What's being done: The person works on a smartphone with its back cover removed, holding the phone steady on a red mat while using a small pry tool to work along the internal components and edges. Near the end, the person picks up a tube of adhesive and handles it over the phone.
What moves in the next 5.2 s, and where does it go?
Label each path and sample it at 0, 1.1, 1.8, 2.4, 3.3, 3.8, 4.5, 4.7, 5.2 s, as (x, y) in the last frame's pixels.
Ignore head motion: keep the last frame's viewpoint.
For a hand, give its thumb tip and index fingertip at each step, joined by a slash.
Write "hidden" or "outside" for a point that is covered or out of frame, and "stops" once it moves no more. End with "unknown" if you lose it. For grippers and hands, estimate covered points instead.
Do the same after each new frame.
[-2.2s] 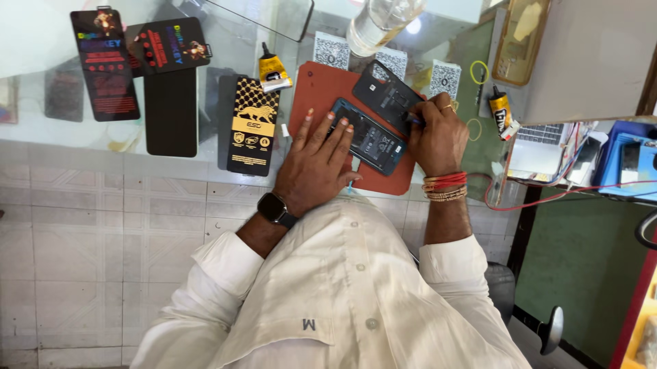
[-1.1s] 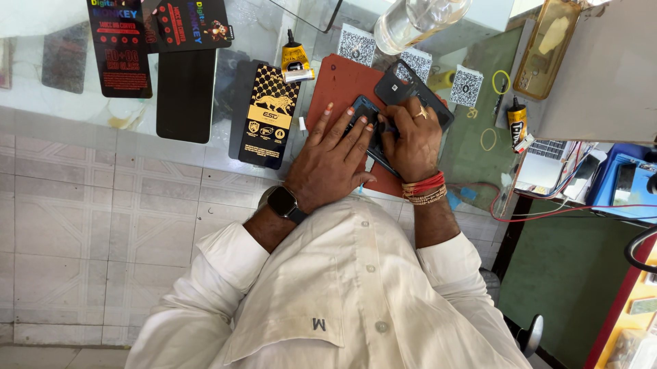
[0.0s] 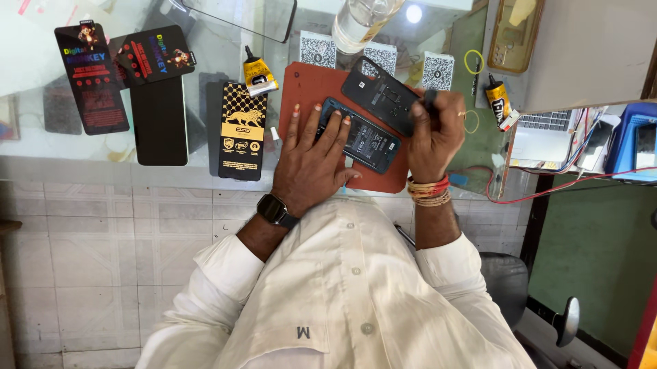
black and purple precision screwdriver: (428, 104) (415, 110) (392, 110) (388, 114) (367, 111) (366, 114) (400, 119) (474, 111) (447, 105)
left hand: (359, 175)/(346, 120) (357, 177)/(341, 121) (357, 173)/(341, 118) (359, 174)/(342, 119) (344, 179)/(328, 137) (345, 179)/(334, 154) (353, 179)/(341, 152) stops
right hand: (417, 103)/(425, 98) (404, 109)/(445, 86) (382, 110)/(415, 85) (378, 114)/(408, 89) (367, 109)/(362, 83) (374, 110)/(373, 78) (391, 117)/(417, 93) (455, 108)/(516, 91) (428, 102)/(474, 80)

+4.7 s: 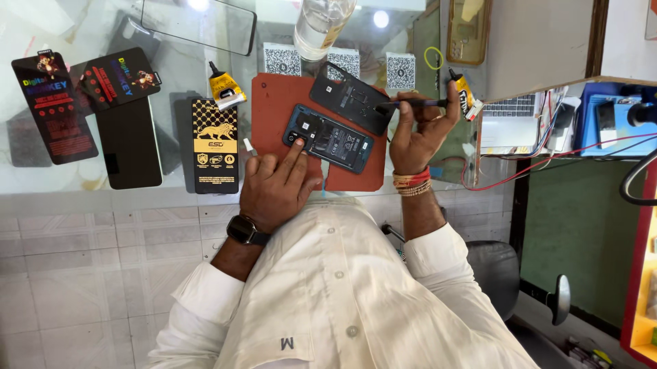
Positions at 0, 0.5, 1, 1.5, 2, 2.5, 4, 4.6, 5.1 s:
black and purple precision screwdriver: (419, 104) (394, 100) (394, 100) (322, 124) (302, 128) (301, 129) (282, 134) (276, 133) (277, 130)
left hand: (320, 178)/(302, 154) (316, 177)/(298, 154) (315, 177)/(295, 152) (309, 181)/(292, 154) (311, 184)/(295, 152) (312, 184)/(295, 151) (313, 182)/(295, 158) (306, 180)/(292, 158) (279, 177)/(276, 168)
right hand: (402, 102)/(451, 81) (377, 99)/(414, 75) (378, 101)/(420, 78) (310, 129)/(338, 101) (291, 132)/(311, 102) (292, 132)/(311, 104) (283, 138)/(273, 124) (270, 137)/(258, 115) (274, 131)/(254, 111)

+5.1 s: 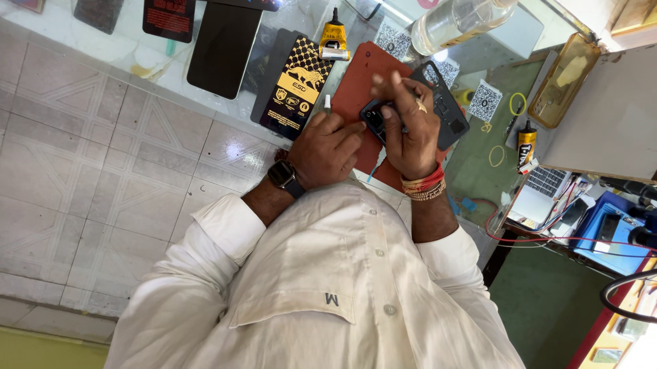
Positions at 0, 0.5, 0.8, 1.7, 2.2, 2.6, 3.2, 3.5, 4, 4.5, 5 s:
black and purple precision screwdriver: (393, 104) hidden hidden (481, 132) (476, 132) (444, 107) (429, 99) (429, 98) (427, 98) (419, 100) (416, 100)
left hand: (353, 149)/(356, 140) (371, 155)/(368, 146) (369, 158)/(371, 149) (372, 151)/(372, 141) (373, 156)/(375, 130) (379, 156)/(373, 119) (378, 153)/(373, 116) (380, 156)/(375, 118) (384, 157)/(379, 120) stops
right hand: (384, 104)/(389, 76) (378, 114)/(385, 88) (378, 116)/(399, 87) (462, 128)/(517, 121) (457, 127)/(517, 122) (426, 106)/(484, 90) (413, 99)/(465, 79) (413, 98)/(464, 77) (411, 98)/(460, 77) (408, 99)/(446, 80) (405, 99)/(440, 84)

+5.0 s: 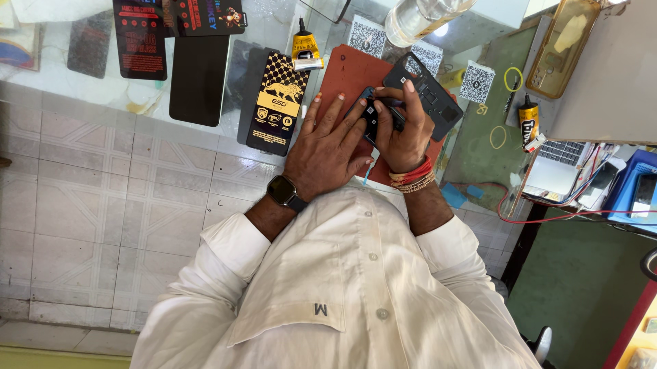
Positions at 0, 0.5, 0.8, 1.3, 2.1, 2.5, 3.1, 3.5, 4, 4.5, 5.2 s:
black and purple precision screwdriver: (390, 100) (396, 94) (391, 92) (394, 98) hidden hidden (459, 126) (459, 125) (445, 133) (400, 138) (397, 137)
left hand: (372, 161)/(363, 119) (369, 164)/(359, 123) (357, 156)/(347, 130) (353, 160)/(353, 149) (347, 155)/(350, 146) (347, 154)/(348, 147) (348, 150)/(347, 148) (348, 152)/(347, 148) (350, 156)/(348, 152) (351, 164)/(347, 156) (351, 165)/(349, 154)
right hand: (381, 100)/(409, 82) (379, 95)/(399, 62) (373, 94)/(388, 63) (380, 94)/(397, 67) (374, 98)/(395, 68) (369, 100)/(389, 70) (442, 123)/(491, 113) (443, 120)/(495, 111) (425, 130)/(482, 120) (385, 137)/(427, 121) (384, 136)/(423, 119)

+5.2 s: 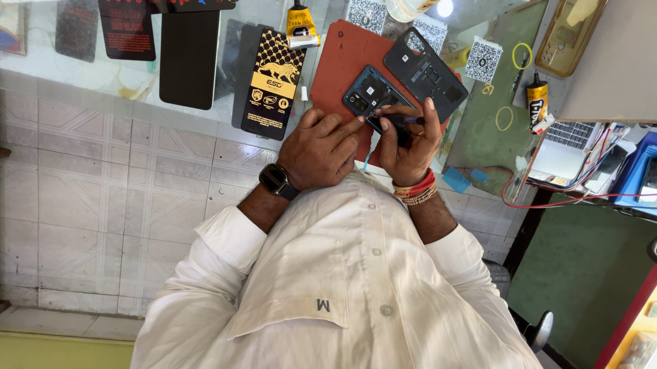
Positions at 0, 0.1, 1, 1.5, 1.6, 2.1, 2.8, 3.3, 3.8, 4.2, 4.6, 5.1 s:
black and purple precision screwdriver: (400, 120) (400, 120) (384, 124) (401, 121) (403, 120) (401, 119) (398, 118) (401, 120) (400, 119) (398, 121) (397, 123) (388, 121)
left hand: (353, 151)/(350, 140) (353, 153)/(350, 141) (353, 153)/(357, 139) (352, 148)/(350, 136) (350, 143)/(348, 134) (354, 139)/(356, 119) (353, 138)/(357, 120) (358, 140)/(355, 125) (357, 140)/(355, 124) (357, 139)/(355, 125) (357, 140)/(357, 123) (357, 141)/(360, 121)
right hand: (387, 119)/(428, 100) (387, 120)/(428, 100) (375, 121)/(397, 105) (389, 120)/(429, 99) (391, 119)/(432, 97) (389, 120)/(429, 96) (387, 118)/(425, 95) (390, 120)/(429, 97) (388, 119)/(427, 97) (386, 120)/(424, 99) (387, 122)/(423, 104) (387, 121)/(403, 104)

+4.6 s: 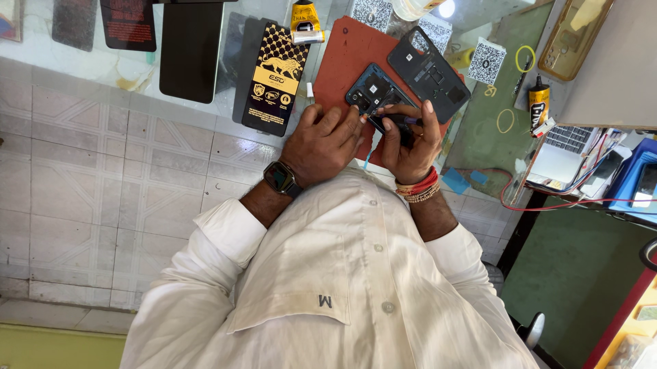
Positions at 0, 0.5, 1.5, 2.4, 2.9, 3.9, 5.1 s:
black and purple precision screwdriver: (400, 119) (392, 116) (408, 116) (452, 113) (474, 112) (481, 100) (425, 86)
left hand: (358, 135)/(359, 118) (359, 136)/(362, 116) outside/(419, 294) (345, 146)/(345, 138) (356, 134)/(353, 122) (360, 138)/(357, 121) (359, 89)/(376, 85)
right hand: (389, 117)/(427, 100) (390, 116)/(408, 98) (379, 117)/(397, 89) (378, 117)/(388, 92) (447, 104)/(515, 96) (457, 94)/(528, 84) (410, 86)/(488, 63)

